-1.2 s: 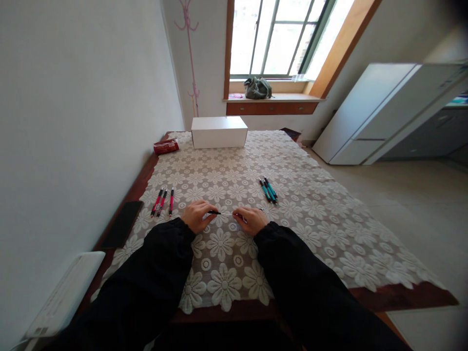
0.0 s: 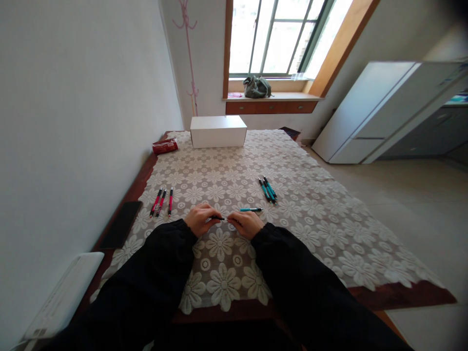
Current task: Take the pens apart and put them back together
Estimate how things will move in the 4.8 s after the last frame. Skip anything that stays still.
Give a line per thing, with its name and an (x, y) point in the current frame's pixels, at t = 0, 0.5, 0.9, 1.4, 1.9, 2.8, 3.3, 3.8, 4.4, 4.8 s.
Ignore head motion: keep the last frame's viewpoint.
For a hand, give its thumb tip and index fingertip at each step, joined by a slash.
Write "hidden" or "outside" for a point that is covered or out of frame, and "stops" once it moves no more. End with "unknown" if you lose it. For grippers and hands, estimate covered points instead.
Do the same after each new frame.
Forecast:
teal pen barrel: (250, 210) (250, 210) (247, 210) (242, 212) (234, 216) (229, 220) (231, 220) (229, 219) stops
right hand: (229, 222)/(227, 223) (229, 222)/(227, 221) (244, 208)/(240, 208) (240, 214)/(238, 213) (232, 219)/(229, 218) (230, 222)/(224, 221) (230, 223)/(227, 220) stops

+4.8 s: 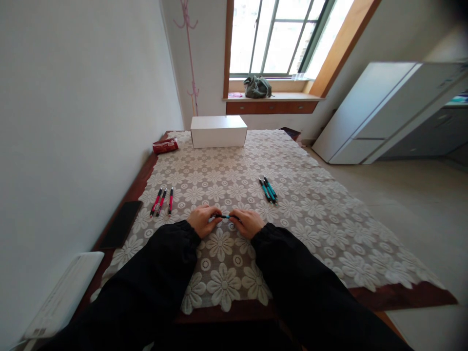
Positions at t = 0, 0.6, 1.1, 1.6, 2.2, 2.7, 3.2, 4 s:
teal pen barrel: (228, 216) (228, 215) (228, 216) (228, 216) (228, 216) (232, 214) (229, 210) (244, 200)
black grip section of teal pen: (219, 216) (220, 214) (220, 214) (220, 214) (221, 216) (222, 213) (219, 210) (236, 197)
left hand: (220, 220)/(220, 216) (223, 218)/(222, 214) (222, 218)/(220, 214) (222, 216)/(220, 214) (221, 217)/(219, 216) (218, 212)/(216, 216) (214, 212)/(214, 210) (213, 211)/(212, 207)
right hand: (230, 220)/(229, 218) (231, 218)/(229, 218) (231, 218)/(229, 218) (231, 218)/(230, 217) (231, 219)/(231, 218) (232, 217)/(231, 215) (233, 213)/(235, 209) (253, 204)/(253, 204)

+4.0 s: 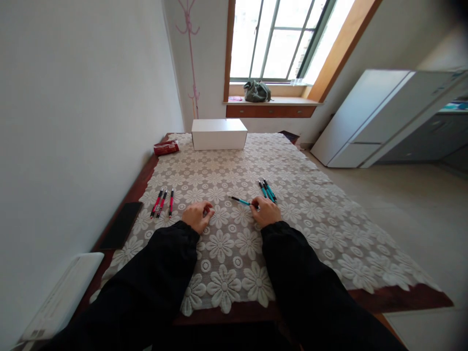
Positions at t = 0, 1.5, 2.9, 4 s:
teal pen barrel: (244, 202) (261, 194) stops
black grip section of teal pen: (235, 199) (257, 188) stops
red pen barrel: (171, 203) (197, 208) (228, 218) (227, 219)
black grip section of red pen: (173, 194) (193, 197) (216, 217) (218, 218)
left hand: (213, 213)/(211, 209) (196, 207)/(200, 206) (220, 222)/(218, 218) (218, 217)/(214, 224)
right hand: (252, 206)/(252, 206) (238, 216)/(239, 216) (233, 221)/(233, 223) (233, 220)/(232, 220)

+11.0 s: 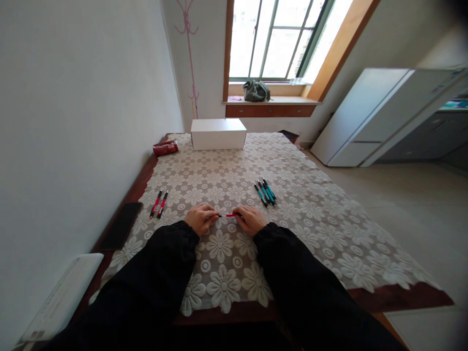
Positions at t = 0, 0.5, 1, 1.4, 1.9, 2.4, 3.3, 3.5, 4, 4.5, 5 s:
left hand: (218, 218)/(221, 216) (215, 216)/(218, 215) (215, 216)/(217, 215) (216, 216)/(217, 215) (215, 216)/(217, 214) (216, 217)/(217, 215) (213, 216)/(215, 214) (214, 217)/(215, 213) (219, 221)/(221, 220) (222, 231)/(229, 225) (222, 229)/(229, 224)

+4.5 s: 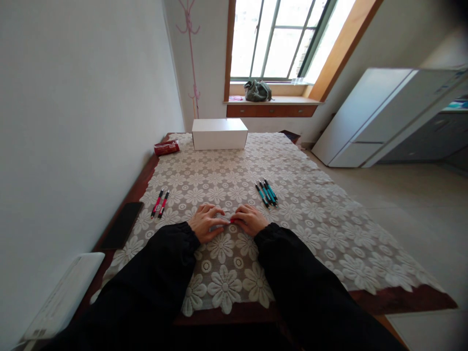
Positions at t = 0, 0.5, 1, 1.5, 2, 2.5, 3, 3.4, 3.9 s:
red pen barrel: (234, 221) (234, 220) (240, 210) (238, 212) (242, 207) (241, 208) (238, 214) (237, 218) (239, 219)
left hand: (223, 231)/(229, 225) (223, 229)/(230, 224) (216, 215)/(219, 212) (214, 216)/(215, 211) (214, 215)/(215, 213) (214, 215)/(215, 213) (216, 216)/(217, 214) (219, 219)/(221, 217) (213, 214)/(217, 212)
right hand: (233, 222)/(230, 221) (233, 220)/(230, 221) (241, 209)/(240, 206) (238, 214)/(234, 215) (243, 207)/(243, 205) (239, 212)/(238, 211) (235, 219)/(233, 213) (235, 216)/(235, 217) (241, 211)/(240, 213)

